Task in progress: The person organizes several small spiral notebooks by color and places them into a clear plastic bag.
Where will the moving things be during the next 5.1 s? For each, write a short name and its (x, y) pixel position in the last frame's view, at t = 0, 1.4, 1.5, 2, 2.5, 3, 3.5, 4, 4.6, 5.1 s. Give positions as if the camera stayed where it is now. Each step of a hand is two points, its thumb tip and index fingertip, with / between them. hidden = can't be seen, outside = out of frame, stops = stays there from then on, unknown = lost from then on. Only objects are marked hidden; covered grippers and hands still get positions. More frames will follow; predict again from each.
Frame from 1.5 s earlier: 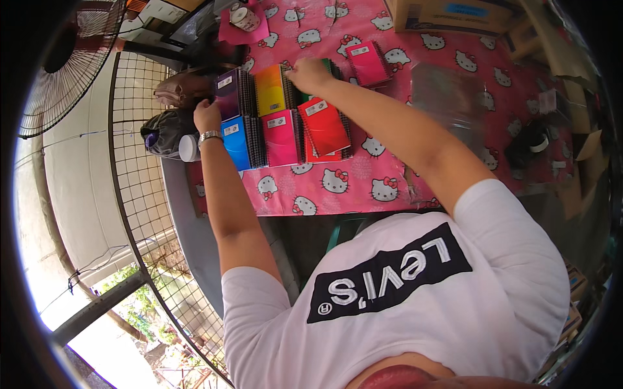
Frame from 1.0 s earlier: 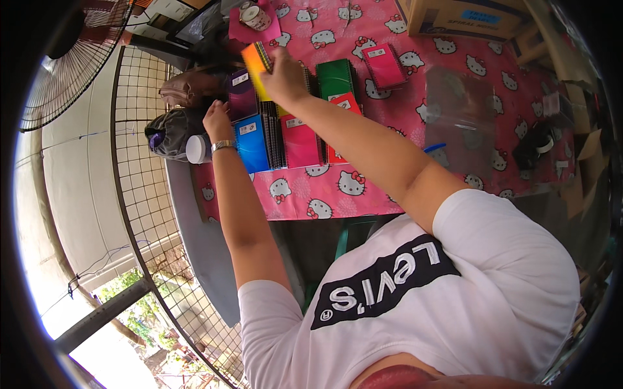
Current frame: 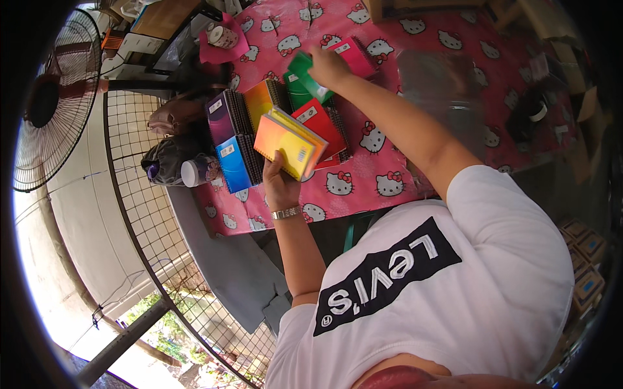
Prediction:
bundle of assorted spiral notebooks: (291, 144) (321, 201) (320, 205) (309, 211) (320, 218) (314, 221) (333, 211) (345, 217) (339, 214) (326, 215)
green spiral notebook: (311, 78) (324, 187) (324, 191) (313, 192) (331, 199) (320, 202) hidden hidden (348, 192) (336, 193)
red spiral notebook: (320, 127) (315, 130) (315, 132) (301, 222) (318, 227) (341, 236) hidden hidden hidden hidden
pink spiral notebook: hidden hidden hidden hidden hidden (309, 226) (329, 215) (306, 173) (306, 192) (317, 217)
pink spiral notebook: hidden hidden hidden hidden hidden hidden (270, 163) (270, 163) (270, 163) (278, 151)
left hand: (271, 152)/(276, 138) (312, 206)/(307, 194) (313, 209)/(307, 196) (286, 229)/(292, 205) (295, 228)/(303, 210) (300, 230)/(306, 214) (297, 216)/(310, 196) (319, 213)/(329, 198) (313, 215)/(322, 200) (316, 221)/(318, 207)
right hand: (303, 73)/(309, 55) (326, 131)/(338, 117) (326, 131)/(337, 119) (284, 170)/(283, 134) (277, 196)/(270, 199) (255, 198)/(255, 178) (322, 207)/(301, 187) (312, 169)/(298, 147) (306, 187)/(295, 194) (283, 137)/(282, 114)

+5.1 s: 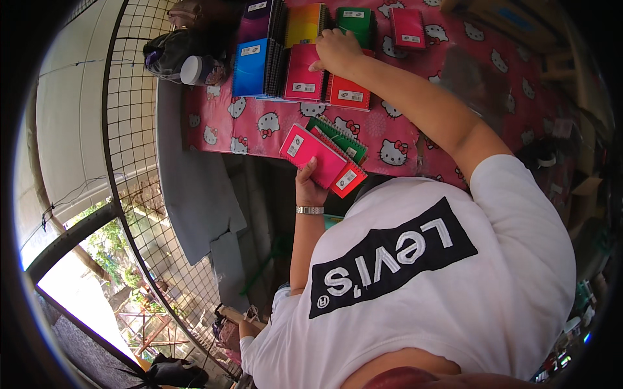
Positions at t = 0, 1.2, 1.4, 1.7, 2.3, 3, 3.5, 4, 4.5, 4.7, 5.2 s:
bundle of assorted spiral notebooks: (323, 157) (319, 149) (340, 143) (336, 144) (335, 149) (336, 152) (338, 149) (337, 149) (339, 150) (341, 141) (355, 157)
pink spiral notebook: (305, 72) (323, 159) (330, 154) (338, 147) (334, 147) (306, 78) stops
red spiral notebook: (349, 88) (349, 88) (349, 88) (349, 88) (349, 88) (345, 116) (336, 152) (336, 151) (341, 151) hidden hidden
blue spiral notebook: (250, 67) (250, 67) (250, 67) (250, 67) (250, 67) (250, 67) (251, 67) (251, 66) (348, 156) (358, 139) (352, 171)
left hand: (312, 158)/(317, 147) (326, 164)/(311, 143) (344, 161)/(328, 138) (334, 149)/(326, 138) (316, 149)/(322, 145) (323, 152)/(322, 147) (330, 151)/(324, 144) (326, 150)/(324, 146) (323, 149)/(320, 145) (318, 148)/(318, 145) (360, 169)/(338, 144)
right hand: (313, 63)/(322, 41) (340, 162)/(329, 122) (355, 151)/(348, 123) (351, 155)/(347, 130) (342, 146)/(345, 129) (355, 113)/(352, 80) (259, 67)/(277, 40) (253, 77)/(265, 58) (361, 157)/(356, 145) (347, 173)/(335, 166) (373, 172)/(370, 136)

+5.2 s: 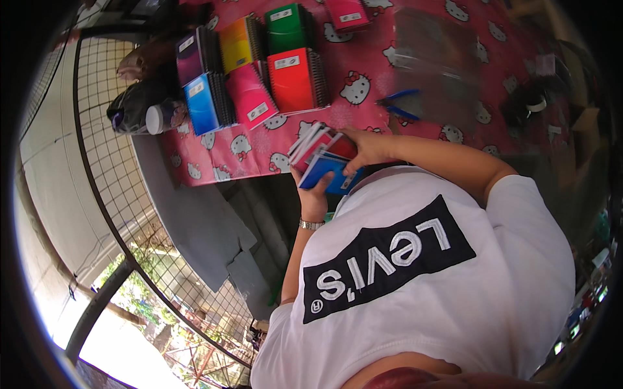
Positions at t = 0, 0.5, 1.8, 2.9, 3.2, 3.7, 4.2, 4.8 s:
bundle of assorted spiral notebooks: (325, 159) (412, 70) (381, 86) (347, 139) (346, 141) (338, 145) (344, 140) (342, 147)
red spiral notebook: hidden hidden hidden hidden hidden (344, 130) (278, 84) (290, 88)
blue spiral notebook: (326, 174) hidden hidden (345, 140) (344, 142) (331, 162) (312, 175) (342, 152)
left hand: (333, 170)/(307, 151) (414, 88)/(402, 47) (388, 109)/(374, 77) (256, 119)/(250, 108) (313, 145)/(304, 141) (327, 159)/(321, 149) (302, 174)/(300, 160) (336, 156)/(329, 143)
right hand: (347, 168)/(336, 133) (412, 86)/(425, 54) (392, 104)/(397, 59) (361, 141)/(363, 124) (359, 147)/(360, 129) (356, 142)/(359, 133) (301, 86)/(289, 50) (356, 155)/(352, 128)

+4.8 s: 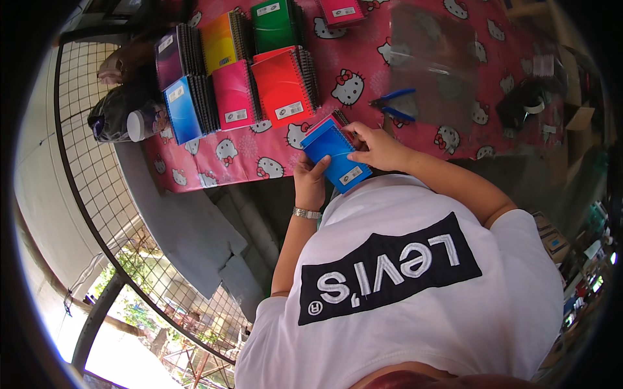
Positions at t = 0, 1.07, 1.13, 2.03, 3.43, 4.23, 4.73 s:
bundle of assorted spiral notebooks: (335, 150) (340, 145) (337, 143) (372, 106) (431, 63) (428, 67) (424, 68)
blue spiral notebook: (336, 156) hidden hidden (382, 114) (442, 62) (440, 66) (436, 66)
clear plastic bag: (433, 60) (433, 60) (433, 60) (433, 60) (435, 62) (443, 52) (439, 51)
left hand: (330, 160)/(321, 146) (342, 159)/(319, 124) (343, 156)/(319, 122) (370, 116)/(357, 84) (405, 75)/(412, 67) (431, 95)/(438, 75) (438, 103)/(448, 82)
right hand: (351, 160)/(346, 130) (354, 154)/(348, 120) (350, 151)/(347, 116) (394, 102)/(400, 84) (444, 90)/(449, 83) (451, 72)/(452, 69) (442, 34)/(444, 36)

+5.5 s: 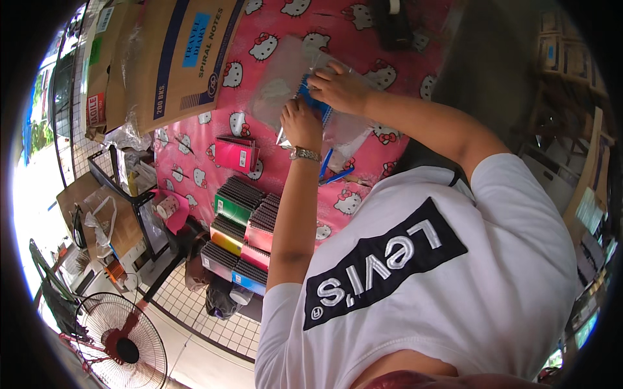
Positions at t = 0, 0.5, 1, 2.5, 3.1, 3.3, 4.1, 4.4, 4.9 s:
clear plastic bag: (311, 99) (316, 102) (312, 104) (317, 110) (313, 111) (308, 110) (308, 110) (313, 106) (308, 106)
left hand: (311, 110)/(302, 98) (306, 110)/(304, 111) (326, 112)/(308, 103) (271, 112)/(290, 116) (297, 118)/(297, 104) (300, 114)/(297, 101) (304, 119)/(296, 118) (304, 116)/(294, 109) (299, 116)/(296, 109)
right hand: (323, 101)/(316, 95) (330, 145)/(310, 120) (405, 28)/(405, 31) (337, 101)/(334, 114) (317, 105)/(305, 95) (317, 108)/(309, 101) (338, 61)/(341, 55) (406, 36)/(403, 39) (294, 106)/(301, 94)

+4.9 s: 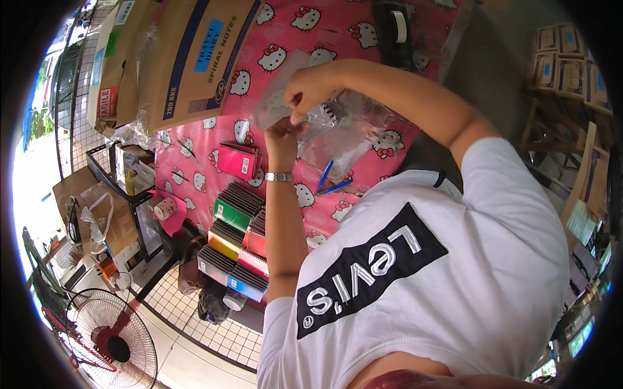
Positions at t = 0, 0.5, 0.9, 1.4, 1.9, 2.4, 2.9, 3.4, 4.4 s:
bundle of assorted spiral notebooks: (313, 117) (313, 117) (290, 129) (323, 137) (312, 135) (321, 144) (321, 139) (323, 123) (320, 129)
clear plastic bag: (313, 117) (313, 117) (290, 129) (320, 135) (312, 135) (321, 144) (321, 139) (323, 123) (320, 129)
left hand: (303, 125)/(301, 119) (296, 136)/(298, 122) (306, 156)/(303, 148) (291, 138)/(290, 133) (305, 134)/(304, 117) (311, 145)/(309, 131) (308, 143)/(301, 142) (313, 141)/(304, 124) (315, 139)/(312, 124)
right hand: (300, 116)/(307, 105) (308, 128)/(291, 109) (320, 143)/(295, 108) (320, 128)/(311, 107) (319, 129)/(310, 117) (327, 144)/(314, 129) (315, 134)/(319, 131) (408, 56)/(410, 58) (334, 118)/(329, 105)

